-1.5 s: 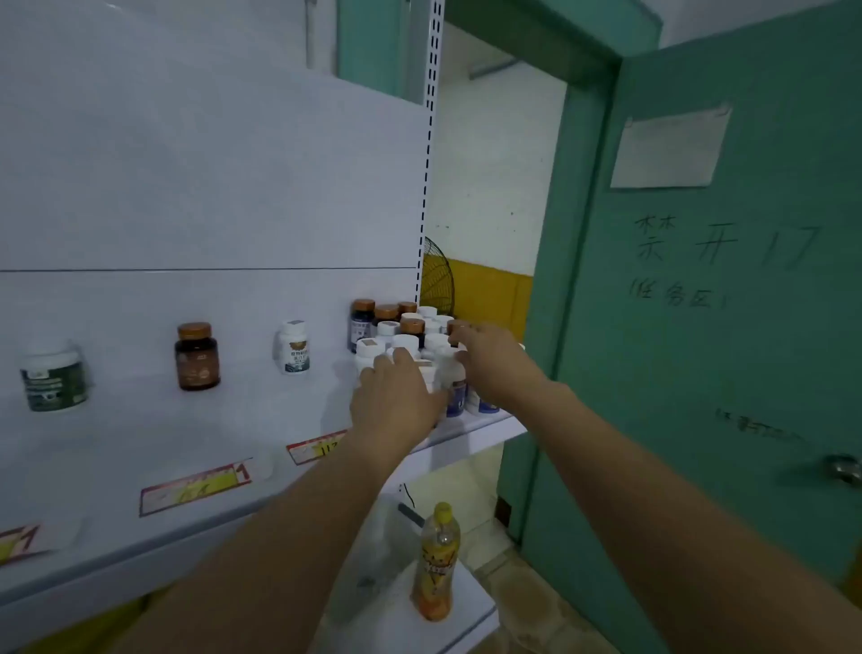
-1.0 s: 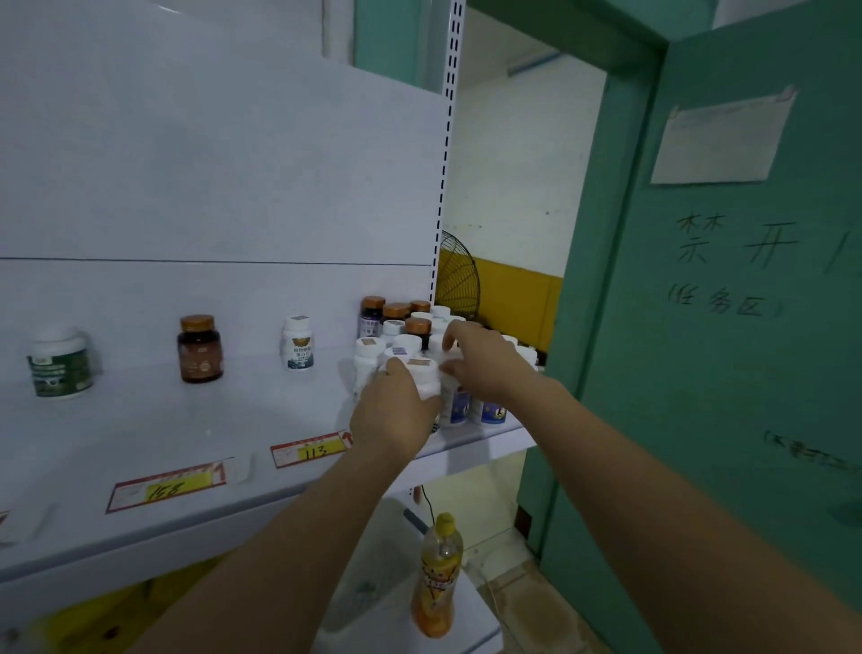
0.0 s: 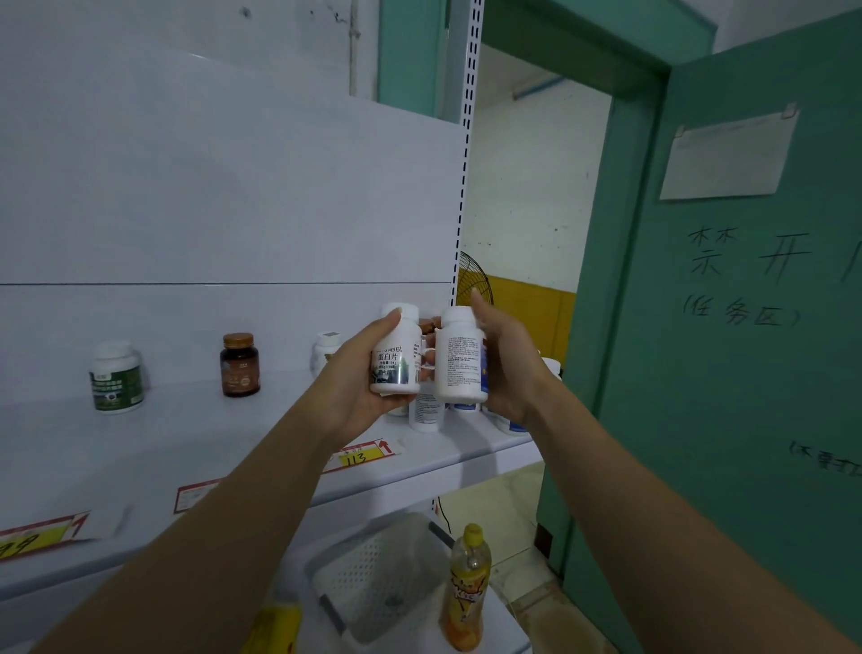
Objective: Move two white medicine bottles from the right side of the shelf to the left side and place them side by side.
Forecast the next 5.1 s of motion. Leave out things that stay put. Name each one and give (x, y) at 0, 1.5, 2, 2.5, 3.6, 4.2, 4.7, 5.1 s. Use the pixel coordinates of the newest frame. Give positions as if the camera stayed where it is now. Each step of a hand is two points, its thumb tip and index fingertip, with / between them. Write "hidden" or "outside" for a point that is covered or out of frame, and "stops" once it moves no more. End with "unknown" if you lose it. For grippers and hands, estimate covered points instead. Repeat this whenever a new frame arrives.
white bottle with green landscape label: (396, 351) (285, 351) outside outside outside outside outside (159, 341)
white bottle with blue and red label: (461, 355) (356, 352) (79, 397) outside outside stops
left hand: (401, 319)/(422, 325) (288, 321)/(312, 324) outside outside outside outside outside/(18, 336) (174, 324)/(186, 318)
right hand: (467, 295)/(432, 325) (354, 293)/(330, 322) (69, 327)/(35, 365) outside outside outside (111, 327)/(107, 333) (241, 337)/(233, 344)

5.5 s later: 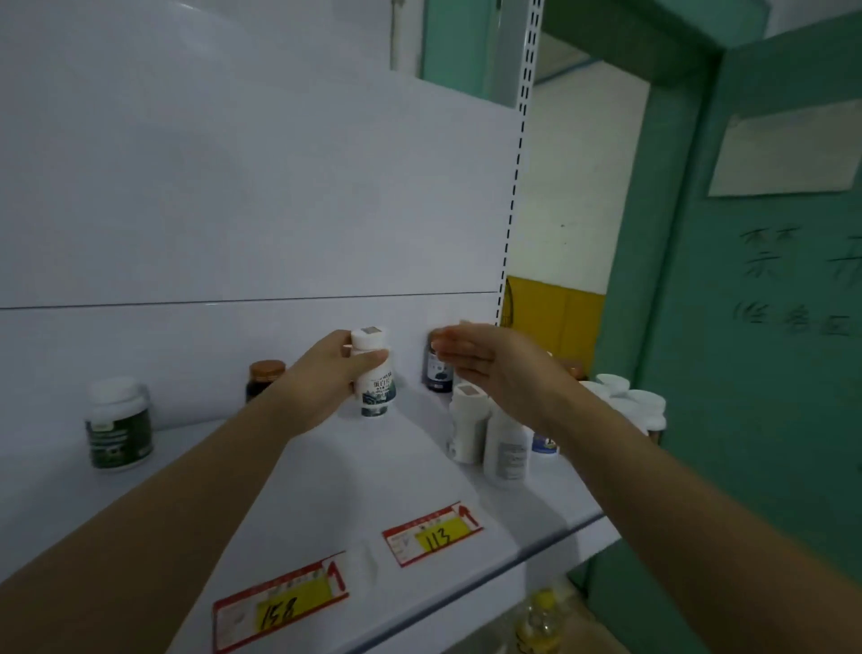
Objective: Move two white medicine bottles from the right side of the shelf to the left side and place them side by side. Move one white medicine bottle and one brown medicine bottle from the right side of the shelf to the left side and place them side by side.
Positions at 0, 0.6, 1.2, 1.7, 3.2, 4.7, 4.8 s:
white bottle with green landscape label: (373, 367) (403, 371) (405, 379) stops
white bottle with green landscape label: hidden (474, 420) (474, 420) (473, 417) (354, 420) (386, 397) (389, 398)
white bottle with a blue stripe: (508, 445) (508, 445) (508, 445) (510, 435) (444, 406) (494, 416) (494, 413)
left hand: (382, 354)/(387, 343) (414, 360)/(401, 352) (422, 341)/(415, 320) (497, 454)/(485, 409) (339, 372)/(397, 391) (412, 381)/(362, 374) (409, 367)/(356, 365)
right hand: (460, 330)/(438, 334) (498, 315)/(483, 330) (500, 356)/(491, 361) (488, 436)/(517, 390) (442, 352)/(392, 371) (499, 373)/(457, 386) (500, 371)/(456, 383)

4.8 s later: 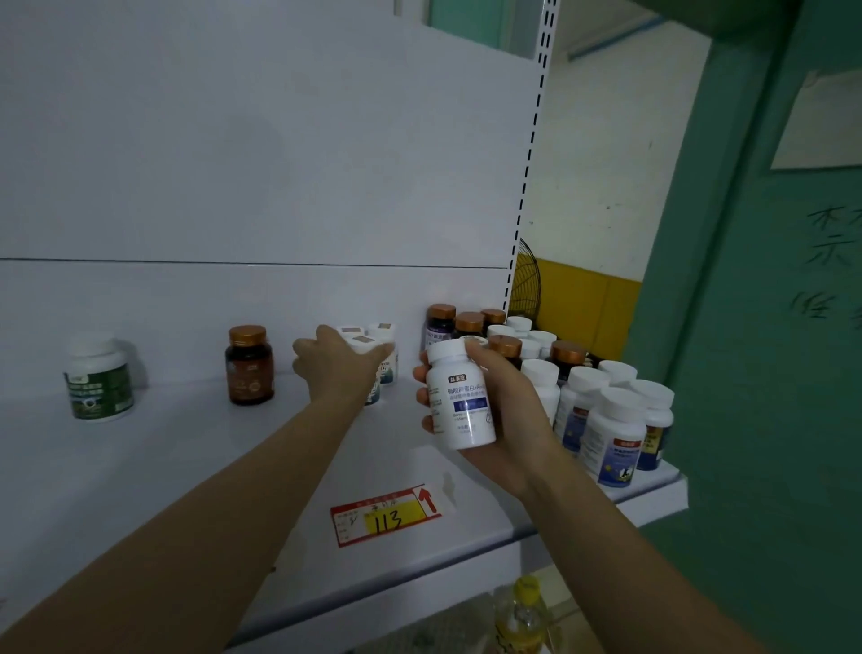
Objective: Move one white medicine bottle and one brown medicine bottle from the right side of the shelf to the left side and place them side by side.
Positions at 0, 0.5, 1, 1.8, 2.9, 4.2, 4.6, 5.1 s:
white bottle with a blue stripe: (461, 394) (490, 353) (720, 425) (102, 410) hidden outside outside outside
white bottle with navy and gold label: hidden hidden (496, 401) outside hidden hidden hidden hidden
left hand: (387, 341)/(334, 336) (431, 318)/(428, 332) (519, 405)/(481, 374) outside unknown
right hand: (465, 346)/(419, 357) (502, 294)/(458, 304) (734, 365)/(654, 363) (144, 307)/(47, 346) unknown

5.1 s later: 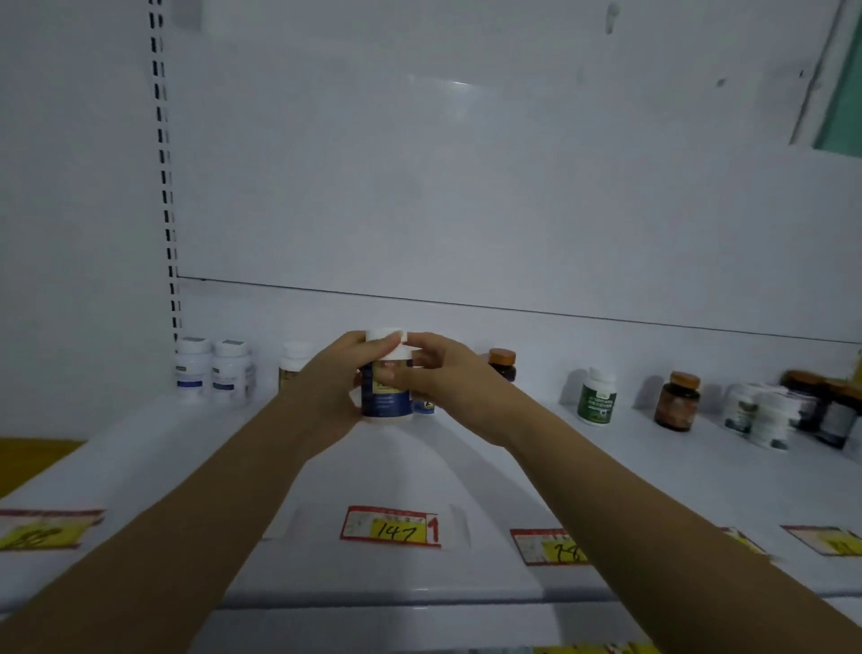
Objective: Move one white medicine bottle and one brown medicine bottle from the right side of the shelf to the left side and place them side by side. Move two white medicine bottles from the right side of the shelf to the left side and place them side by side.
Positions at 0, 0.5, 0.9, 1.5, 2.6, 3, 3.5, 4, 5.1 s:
white bottle with navy and gold label: (387, 376) (335, 375) (324, 379) stops
white bottle with blue and red label: hidden hidden hidden hidden outside outside outside outside (329, 427)
white bottle with navy and gold label: hidden hidden hidden hidden outside outside outside outside (449, 398)
left hand: (400, 335)/(404, 340) (185, 395)/(177, 394) (209, 434)/(199, 410) (459, 409)/(449, 389) outside outside outside outside/(853, 429) (358, 382)/(335, 371)
right hand: (383, 370)/(383, 345) (325, 379)/(336, 360) (314, 380)/(326, 364) (525, 375)/(525, 358) outside outside outside outside (439, 365)/(428, 371)

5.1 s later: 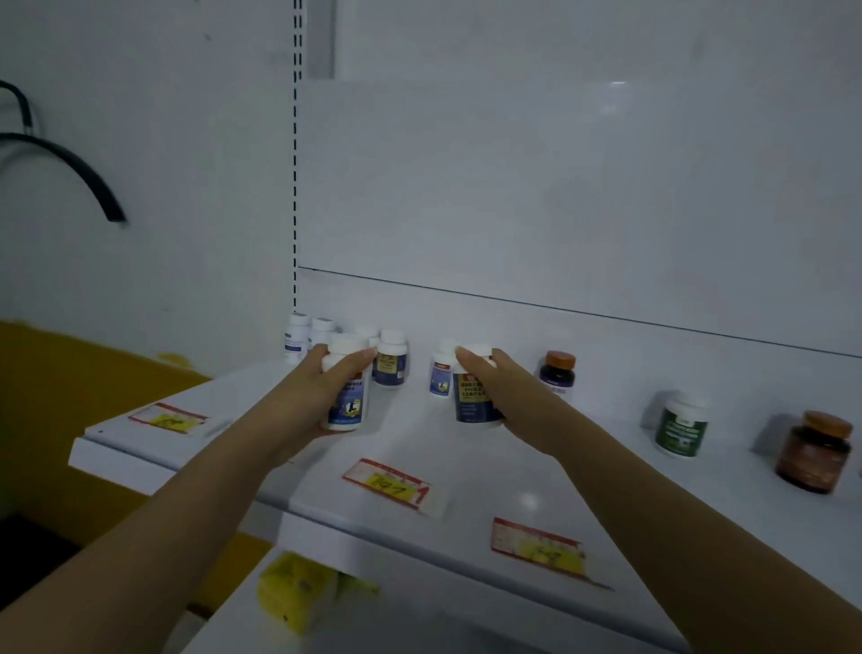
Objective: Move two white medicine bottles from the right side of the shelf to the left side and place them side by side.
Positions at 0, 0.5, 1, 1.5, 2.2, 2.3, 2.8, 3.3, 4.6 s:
white bottle with blue and red label: (346, 383) (261, 346) (253, 345) (314, 349) (436, 379) (437, 379) hidden hidden hidden
white bottle with navy and gold label: (475, 386) (353, 365) (343, 356) (346, 357) stops
left hand: (371, 349)/(366, 341) (284, 325)/(294, 322) (284, 325)/(285, 319) (343, 363)/(349, 342) (458, 395)/(435, 371) (458, 395)/(434, 370) (475, 387)/(443, 329) outside/(837, 497) outside
right hand: (457, 349)/(459, 357) (341, 343)/(357, 343) (332, 339)/(361, 338) (382, 341)/(408, 349) (567, 402)/(575, 418) (573, 402)/(578, 420) (665, 449)/(670, 449) outside outside

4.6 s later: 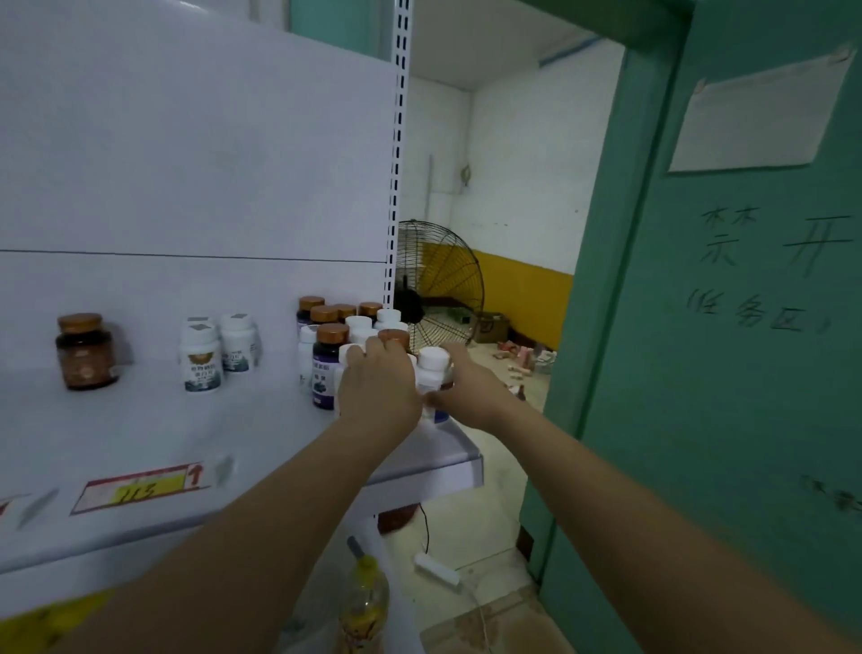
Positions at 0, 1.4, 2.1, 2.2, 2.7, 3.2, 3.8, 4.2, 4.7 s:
white bottle with blue and red label: (401, 387) outside hidden hidden hidden hidden hidden hidden hidden
white bottle with blue and red label: (434, 383) outside outside outside hidden hidden hidden hidden outside
left hand: (411, 375)/(390, 345) outside unknown
right hand: (422, 393)/(436, 351) outside outside outside unknown

